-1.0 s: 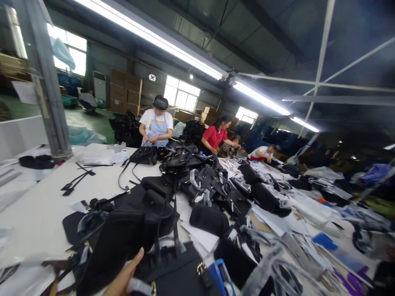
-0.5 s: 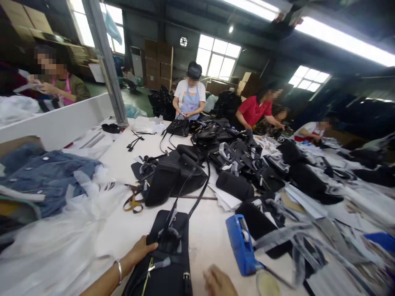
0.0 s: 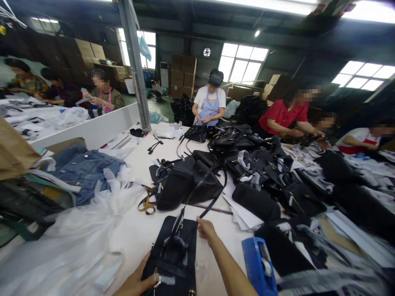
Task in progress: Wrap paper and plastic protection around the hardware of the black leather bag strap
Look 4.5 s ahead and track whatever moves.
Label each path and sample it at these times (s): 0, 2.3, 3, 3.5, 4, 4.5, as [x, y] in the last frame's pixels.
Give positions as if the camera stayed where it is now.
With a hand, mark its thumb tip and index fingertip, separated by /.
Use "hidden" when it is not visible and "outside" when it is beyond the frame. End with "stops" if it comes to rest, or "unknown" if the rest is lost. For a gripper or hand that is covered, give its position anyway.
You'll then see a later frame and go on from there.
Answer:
black leather bag with long straps and gold buckles: [172, 267] outside [181, 292] [178, 287] [189, 290] [186, 288]
left hand: [157, 275]/[157, 250] [159, 290]/[161, 284] [90, 289]/[103, 289] [95, 257]/[101, 270] outside [163, 282]/[162, 265]
right hand: [196, 217]/[200, 224] outside outside/[108, 286] outside [176, 246]/[173, 244] outside/[212, 287]

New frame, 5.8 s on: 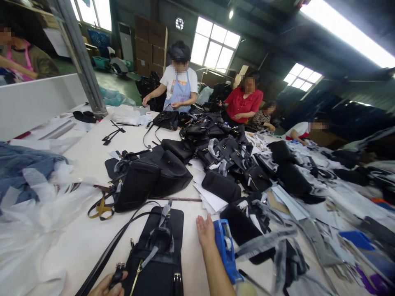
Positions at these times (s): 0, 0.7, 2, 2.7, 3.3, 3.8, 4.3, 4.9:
black leather bag with long straps and gold buckles: [148, 290] outside outside outside outside outside outside outside
white protective paper sheet: [202, 224] outside outside outside outside outside outside [115, 292]
right hand: [209, 215]/[206, 217] [160, 292]/outside [124, 273]/[127, 265] [123, 273]/[122, 274] [127, 270]/[126, 271] [138, 274]/[134, 264] [118, 277]/[116, 277] [126, 278]/[128, 281]

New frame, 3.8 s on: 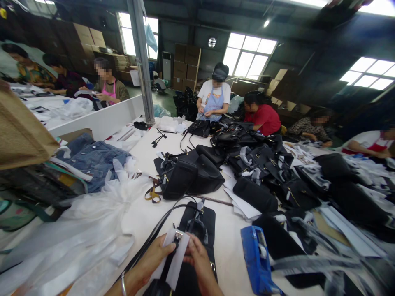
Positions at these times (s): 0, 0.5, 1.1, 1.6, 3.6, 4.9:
black leather bag with long straps and gold buckles: [188, 260] [190, 260] [190, 261] [192, 260] [204, 260] [193, 253]
white protective paper sheet: [172, 257] [174, 251] [177, 247] [186, 243] [185, 254] [171, 255]
left hand: [178, 245]/[183, 235] [177, 243]/[180, 237] [180, 246]/[183, 244] [182, 254]/[188, 243] [192, 249]/[189, 249] [179, 237]/[182, 241]
right hand: [192, 239]/[186, 234] [179, 237]/[175, 238] [184, 239]/[183, 244] [188, 239]/[189, 247] outside [185, 237]/[185, 237]

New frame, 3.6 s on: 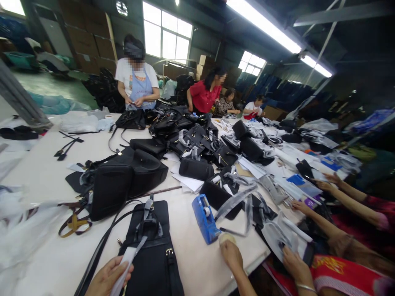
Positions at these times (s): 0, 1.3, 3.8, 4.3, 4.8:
black leather bag with long straps and gold buckles: [150, 259] [132, 263] hidden [131, 285] [129, 281]
white protective paper sheet: [124, 270] [119, 283] hidden [121, 276] [122, 279]
left hand: [131, 260]/[131, 260] [105, 261]/[112, 262] unknown
right hand: [222, 244]/[224, 252] [121, 251]/[125, 251] [223, 238]/[225, 246] [142, 274]/[137, 280] [118, 286]/[108, 270]

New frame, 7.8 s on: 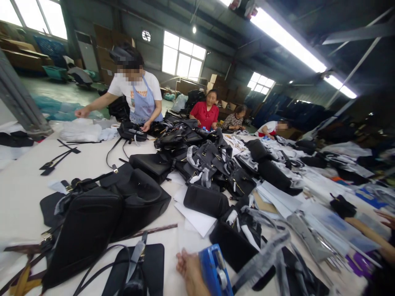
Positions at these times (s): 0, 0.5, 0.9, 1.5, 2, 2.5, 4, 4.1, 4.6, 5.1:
white protective paper sheet: [190, 245] [174, 287] outside outside outside outside outside outside outside outside
right hand: [181, 251]/[185, 257] outside/[178, 292] outside outside outside outside outside outside outside outside

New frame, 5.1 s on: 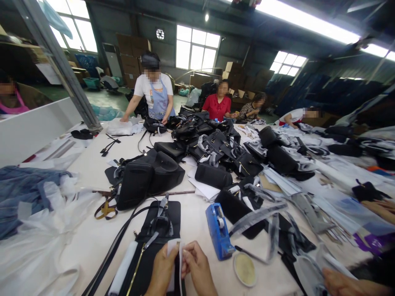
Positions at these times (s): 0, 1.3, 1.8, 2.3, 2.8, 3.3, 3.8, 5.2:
black leather bag with long straps and gold buckles: [154, 253] [158, 228] [160, 234] [162, 241] [164, 246] [165, 248] [160, 252] [158, 250]
white protective paper sheet: [175, 261] hidden hidden [192, 261] [187, 265] [187, 266] stops
right hand: [185, 251]/[183, 257] [205, 220]/[203, 221] unknown

